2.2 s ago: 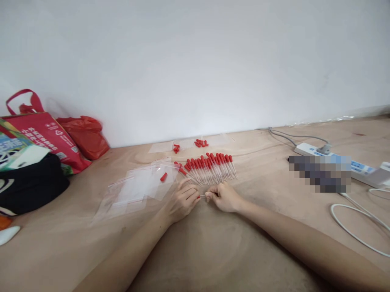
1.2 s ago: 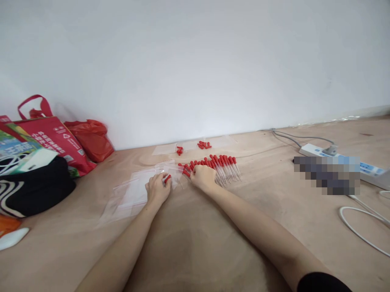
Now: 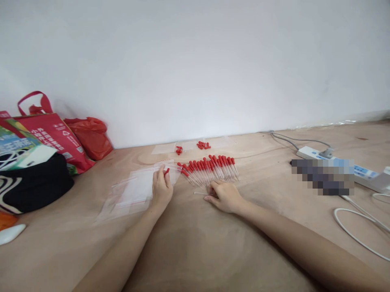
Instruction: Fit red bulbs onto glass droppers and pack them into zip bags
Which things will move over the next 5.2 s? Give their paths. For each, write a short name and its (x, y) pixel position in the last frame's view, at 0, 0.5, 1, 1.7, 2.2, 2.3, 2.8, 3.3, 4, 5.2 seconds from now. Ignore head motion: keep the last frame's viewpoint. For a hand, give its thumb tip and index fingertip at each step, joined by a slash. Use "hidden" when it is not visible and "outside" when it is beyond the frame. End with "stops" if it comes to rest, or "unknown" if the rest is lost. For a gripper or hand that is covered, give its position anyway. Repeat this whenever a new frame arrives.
red rubber bulb: (166, 171) (199, 190) (200, 192) (201, 198) (202, 199) (202, 200) (201, 197) (217, 177) (250, 165) (242, 177)
clear glass dropper tube: (202, 193) (210, 190) (209, 191) (209, 196) (209, 198) (209, 198) (207, 198) (228, 180) (241, 183) (226, 192)
clear zip bag: hidden hidden hidden hidden hidden hidden (167, 176) (167, 176) (168, 173) (195, 204)
left hand: (167, 175)/(168, 167) (200, 192)/(201, 192) (200, 193)/(204, 194) (202, 198)/(203, 202) (203, 200)/(204, 203) (204, 200)/(204, 204) (202, 197)/(202, 199) (176, 180)/(172, 176) (169, 184)/(175, 179) (200, 223)/(206, 203)
right hand: (207, 197)/(211, 194) (216, 190)/(217, 193) (214, 190)/(216, 193) (214, 195)/(217, 197) (212, 196)/(215, 201) (211, 197)/(213, 202) (208, 196)/(210, 200) (225, 181)/(223, 180) (243, 169)/(250, 163) (238, 177)/(242, 178)

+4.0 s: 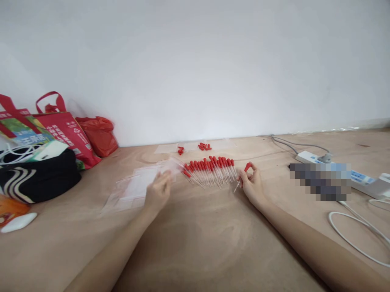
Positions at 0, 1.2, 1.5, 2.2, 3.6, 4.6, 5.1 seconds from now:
red rubber bulb: (248, 166) (240, 178) (240, 178) (227, 187) (215, 201) stops
clear glass dropper tube: (239, 183) (224, 191) (224, 191) (213, 197) (203, 209) stops
clear zip bag: (170, 171) (194, 201) (195, 201) (201, 203) (206, 205) stops
glass dropper with red bulb: hidden hidden hidden hidden hidden (215, 167) (239, 175)
left hand: (170, 181)/(176, 177) (198, 219)/(204, 201) (199, 219)/(204, 200) (192, 206)/(201, 199) (195, 216)/(203, 205) (196, 218)/(207, 208) (197, 219)/(206, 205)
right hand: (241, 170)/(248, 165) (236, 177)/(240, 179) (237, 178)/(240, 179) (226, 188)/(231, 186) (221, 201)/(220, 201) (212, 157)/(215, 159) (244, 162)/(247, 164)

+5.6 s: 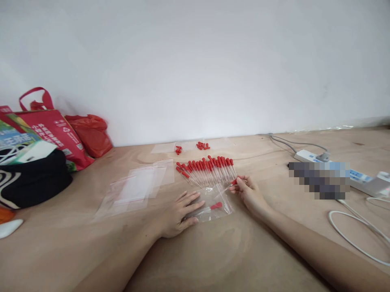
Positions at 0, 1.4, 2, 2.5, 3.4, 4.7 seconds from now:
glass dropper with red bulb: (226, 188) (209, 205) stops
glass dropper with red bulb: hidden (217, 166) (236, 174) (229, 185) (212, 202) (212, 201)
right hand: (237, 177)/(239, 179) (209, 156)/(211, 156) (245, 159)/(246, 160) (239, 177)/(241, 179) (220, 193)/(231, 204) (252, 168)/(256, 170)

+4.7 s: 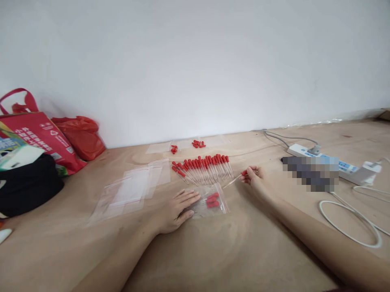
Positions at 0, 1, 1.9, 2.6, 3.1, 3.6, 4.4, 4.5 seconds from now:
glass dropper with red bulb: (236, 178) (236, 182) (236, 182) (216, 192) (209, 198) (205, 196) stops
right hand: (247, 165)/(251, 167) (247, 172)/(248, 175) (247, 172)/(249, 174) (226, 185)/(229, 184) (214, 192)/(214, 195) (226, 174)/(226, 175) (228, 155)/(230, 159) (233, 155)/(235, 157)

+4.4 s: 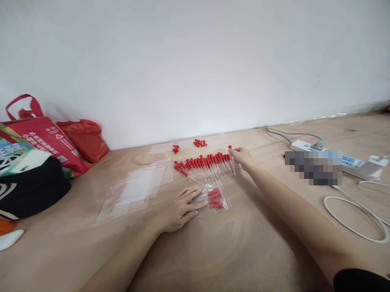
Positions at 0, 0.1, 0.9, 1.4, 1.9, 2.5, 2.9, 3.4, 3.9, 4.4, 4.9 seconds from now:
clear zip bag: (207, 200) (207, 199) (208, 199) (209, 199) (209, 199) (209, 200) (207, 201) (211, 201) (233, 188) (250, 166) (246, 164)
glass dropper with red bulb: (232, 159) (236, 158) (237, 179) (234, 182) (213, 197) (208, 198) hidden hidden hidden hidden hidden
right hand: (229, 152)/(231, 156) (234, 152)/(236, 154) (240, 173)/(242, 170) (236, 178)/(241, 176) (221, 192)/(218, 194) (219, 195)/(220, 199) (220, 190)/(222, 201) (219, 194)/(228, 194) (245, 176)/(244, 168) (248, 154)/(239, 151) (237, 172)/(235, 164)

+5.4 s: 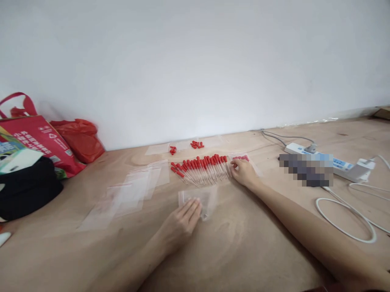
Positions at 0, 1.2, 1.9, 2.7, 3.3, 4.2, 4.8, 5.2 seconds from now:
clear zip bag: (196, 203) (203, 222) (215, 245) hidden hidden (197, 209) (204, 205) (205, 205)
glass dropper with red bulb: (229, 167) (243, 178) (241, 176) (230, 189) (229, 189) (214, 205) (212, 202) (206, 208)
left hand: (187, 212)/(199, 203) (200, 227)/(219, 224) (214, 271)/(233, 244) unknown
right hand: (233, 169)/(232, 167) (242, 177)/(241, 160) (240, 172)/(242, 165) (232, 180)/(236, 176) (231, 181)/(235, 177) (219, 202)/(223, 199) (223, 195)/(219, 193) (217, 200)/(219, 208)

